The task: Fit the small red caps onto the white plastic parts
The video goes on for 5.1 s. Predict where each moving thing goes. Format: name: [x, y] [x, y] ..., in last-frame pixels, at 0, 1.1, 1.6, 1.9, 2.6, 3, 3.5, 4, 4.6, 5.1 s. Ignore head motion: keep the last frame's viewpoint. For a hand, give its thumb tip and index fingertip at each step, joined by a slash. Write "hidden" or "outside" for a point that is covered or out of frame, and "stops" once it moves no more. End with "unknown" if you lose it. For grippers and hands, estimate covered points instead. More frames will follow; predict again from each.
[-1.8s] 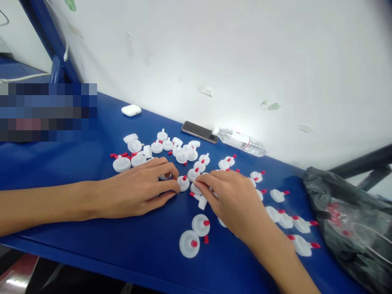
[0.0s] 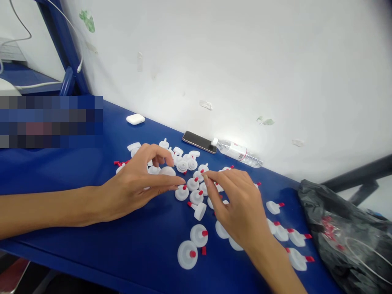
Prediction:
white plastic nozzle lid: [167, 173] [158, 160] [160, 158] [165, 161] [161, 160] [162, 162] [151, 174] [214, 140] [214, 159] hidden
left hand: [169, 180]/[185, 183] [162, 166]/[175, 148] [166, 166]/[174, 148] [167, 168]/[176, 152] [167, 170]/[173, 153] [167, 171]/[173, 158] [161, 180]/[163, 166] [157, 163]/[169, 161] [164, 169]/[168, 171] [165, 167]/[172, 155]
right hand: [209, 180]/[203, 179] [187, 168]/[184, 171] [184, 167]/[185, 169] [182, 169]/[181, 169] [180, 153]/[183, 155] [169, 155]/[173, 159] [134, 197]/[140, 170] [210, 142]/[210, 135] [216, 153]/[212, 154] [199, 156]/[197, 158]

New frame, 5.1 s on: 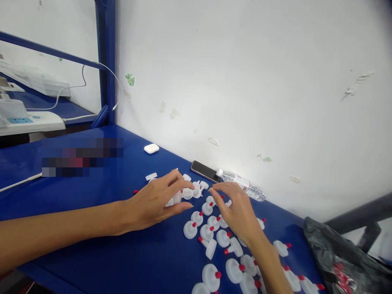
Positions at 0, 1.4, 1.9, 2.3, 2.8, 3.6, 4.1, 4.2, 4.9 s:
left hand: [189, 202]/[193, 191] [178, 204]/[182, 206] [179, 203]/[182, 205] [178, 204]/[178, 208] [177, 204]/[178, 210] [174, 204]/[176, 209] [172, 205]/[177, 213] [172, 206]/[176, 215] [174, 211]/[178, 215]
right hand: [212, 191]/[210, 192] [200, 198]/[194, 204] [198, 199]/[193, 206] [197, 199]/[193, 207] [197, 200]/[194, 208] [196, 200]/[193, 210] [194, 201]/[193, 211] stops

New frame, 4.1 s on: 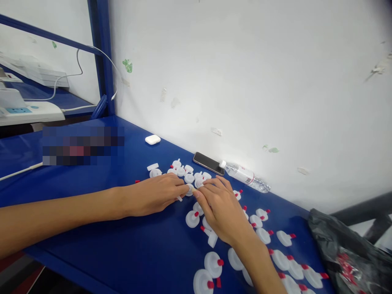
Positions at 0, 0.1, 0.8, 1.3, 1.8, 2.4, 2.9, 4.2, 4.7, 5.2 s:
white plastic nozzle lid: [178, 198] [178, 200] [178, 200] [178, 204] [178, 196] [173, 178] hidden [181, 190] [178, 196] [170, 197]
small red cap: hidden hidden hidden hidden hidden hidden [196, 189] [196, 188] [193, 192] [187, 194]
left hand: [174, 195]/[178, 203] [174, 196]/[177, 204] [175, 201]/[180, 204] [177, 203]/[178, 208] [180, 193]/[178, 203] [195, 191]/[172, 184] [186, 171]/[182, 188] [193, 196]/[199, 184] [194, 204]/[198, 197] [187, 202]/[189, 202]
right hand: [196, 191]/[195, 201] [196, 192]/[195, 201] [195, 192]/[195, 203] [195, 193]/[195, 204] [195, 193]/[191, 193] [192, 192]/[189, 192] [197, 189]/[195, 190] [191, 191]/[192, 191] [187, 196]/[192, 197] [178, 201]/[184, 201]

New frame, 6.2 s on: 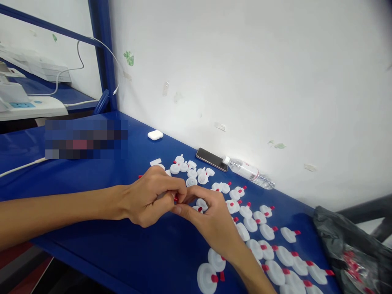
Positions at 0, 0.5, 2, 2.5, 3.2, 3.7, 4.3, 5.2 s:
white plastic nozzle lid: [167, 193] [166, 192] [169, 199] [166, 204] [167, 204] [173, 195] [174, 191] [176, 193]
small red cap: [176, 197] hidden [181, 197] hidden hidden hidden [186, 186] hidden
left hand: [171, 197]/[178, 208] [181, 195]/[181, 202] [187, 196]/[202, 192] [181, 195]/[204, 203] [180, 194]/[199, 207] [188, 187]/[204, 187] [191, 186]/[199, 185] [184, 198]/[198, 186]
right hand: [170, 207]/[173, 210] [177, 198]/[176, 199] [197, 196]/[190, 173] [188, 216]/[184, 168] [188, 214]/[185, 168] [195, 191]/[191, 167] [199, 187]/[186, 178] [191, 188]/[188, 190]

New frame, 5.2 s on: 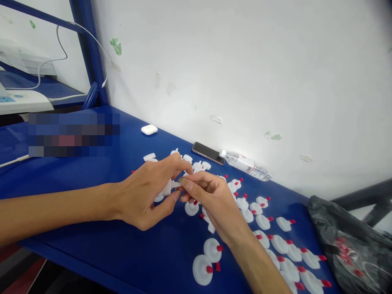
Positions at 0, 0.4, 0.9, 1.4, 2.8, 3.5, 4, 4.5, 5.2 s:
white plastic nozzle lid: [167, 187] [175, 175] [172, 189] [178, 168] [188, 185] [196, 175] [196, 174] [195, 173] [186, 181]
small red cap: hidden hidden hidden hidden [197, 187] [185, 169] [184, 167] [184, 176] [185, 188]
left hand: [176, 192]/[190, 179] [190, 187]/[194, 172] [193, 207]/[193, 192] [183, 185]/[198, 156] [190, 194]/[203, 176] [186, 174]/[194, 170] [186, 173]/[188, 171] [187, 180]/[198, 176] [184, 193]/[202, 159]
right hand: [182, 181]/[179, 183] [189, 177]/[191, 178] [181, 191]/[182, 186] [183, 181]/[188, 172] [197, 175]/[187, 164] [190, 175]/[194, 167] [188, 183]/[197, 168] [189, 175]/[188, 162] [177, 193]/[178, 166]

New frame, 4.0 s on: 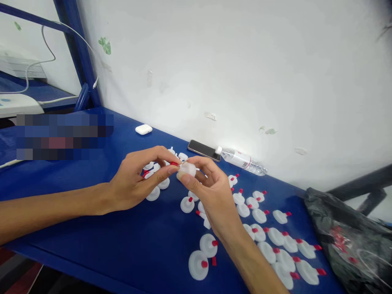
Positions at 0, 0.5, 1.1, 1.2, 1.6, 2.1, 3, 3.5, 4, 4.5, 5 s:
white plastic nozzle lid: [187, 171] [186, 169] [176, 178] [173, 181] [175, 181] [245, 157] hidden hidden hidden hidden hidden
small red cap: [175, 164] [175, 172] [175, 185] [170, 190] hidden hidden hidden hidden hidden hidden hidden
white plastic nozzle lid: hidden hidden hidden hidden hidden [184, 175] [185, 181] [175, 189] [175, 189] [176, 189] [185, 174]
left hand: [177, 170]/[179, 168] [179, 177]/[189, 172] [173, 189]/[192, 155] unknown
right hand: [178, 180]/[188, 164] [179, 171]/[179, 160] [166, 190]/[168, 163] [161, 198]/[163, 166] [163, 190]/[162, 174] [240, 145]/[237, 149] [242, 163]/[238, 164] [200, 174]/[193, 174] [205, 172]/[200, 161] [205, 171]/[200, 164] [199, 165]/[195, 165]

